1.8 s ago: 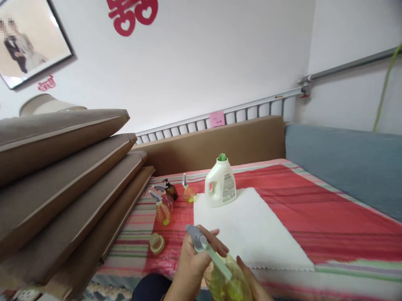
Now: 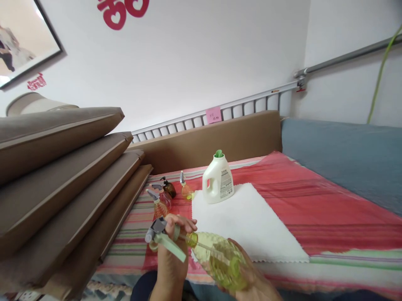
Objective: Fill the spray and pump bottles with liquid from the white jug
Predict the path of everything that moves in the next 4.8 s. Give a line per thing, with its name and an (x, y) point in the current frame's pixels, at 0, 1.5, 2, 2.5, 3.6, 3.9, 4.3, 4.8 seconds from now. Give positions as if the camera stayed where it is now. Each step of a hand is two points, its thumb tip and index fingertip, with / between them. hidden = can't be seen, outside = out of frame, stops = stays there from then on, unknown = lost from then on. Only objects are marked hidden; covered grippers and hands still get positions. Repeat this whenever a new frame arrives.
yellow ribbed spray bottle: (219, 260) hidden hidden hidden (309, 191) (308, 186) (310, 182) (303, 176)
grey trigger spray head: (158, 232) (204, 178) (212, 179) (202, 215) (214, 226) stops
white jug with green spout: (218, 180) (225, 176) (227, 176) (230, 217) (232, 222) stops
left hand: (171, 217)/(180, 228) (210, 175)/(208, 173) (214, 182)/(212, 173) (209, 217)/(207, 201) (211, 228)/(216, 207) stops

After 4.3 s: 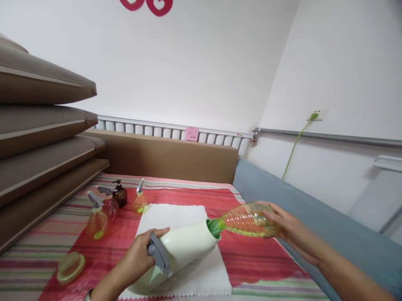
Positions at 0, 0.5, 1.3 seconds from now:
yellow ribbed spray bottle: (250, 220) (247, 214) (233, 209)
right hand: (260, 208)/(253, 202) (253, 201)/(249, 193) (236, 212)/(227, 186)

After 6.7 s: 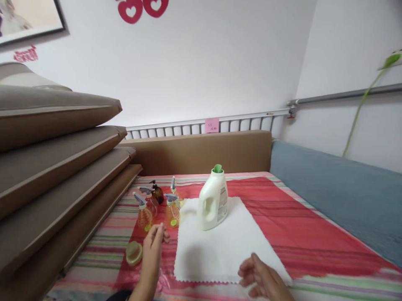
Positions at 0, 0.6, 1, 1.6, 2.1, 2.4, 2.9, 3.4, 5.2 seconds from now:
yellow ribbed spray bottle: (173, 215) (173, 215) (173, 215) (174, 213) (178, 217) (174, 216) (187, 224) (198, 237) (197, 234)
grey trigger spray head: (171, 198) (171, 198) (171, 198) (174, 198) (173, 199) (156, 200) (169, 210) (170, 217) (190, 236)
white jug with green spout: (213, 201) (213, 201) (213, 201) (213, 201) (213, 201) (213, 201) (213, 201) (213, 201) (250, 224)
yellow ribbed spray bottle: (145, 218) (145, 218) (145, 218) (145, 218) (145, 218) (145, 218) (150, 215) (156, 220) (156, 220)
left hand: (162, 226)/(167, 233) (168, 212)/(171, 240) (161, 210)/(166, 234) (175, 205)/(168, 198) (174, 202)/(175, 199) (160, 198)/(161, 197) (172, 213)/(175, 205) (173, 222)/(178, 213) (190, 240)/(193, 220)
right hand: (248, 252)/(243, 271) (252, 220)/(257, 251) (263, 215)/(263, 243) (191, 208)/(194, 213) (175, 221)/(179, 207) (168, 216)/(172, 206) (183, 220)/(186, 210) (192, 234)/(199, 222) (238, 207)/(251, 217)

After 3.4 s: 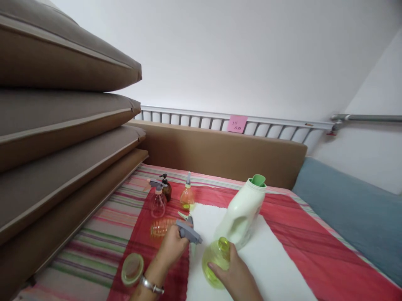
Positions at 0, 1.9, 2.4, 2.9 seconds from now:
grey trigger spray head: (188, 232) (214, 266) (215, 266) (217, 269)
white jug with green spout: (242, 216) (306, 271) outside hidden
left hand: (190, 238)/(197, 227) (212, 270)/(216, 241) (212, 270)/(218, 241) (213, 271)/(222, 244)
right hand: (213, 260)/(221, 242) (301, 247)/(329, 272) outside unknown

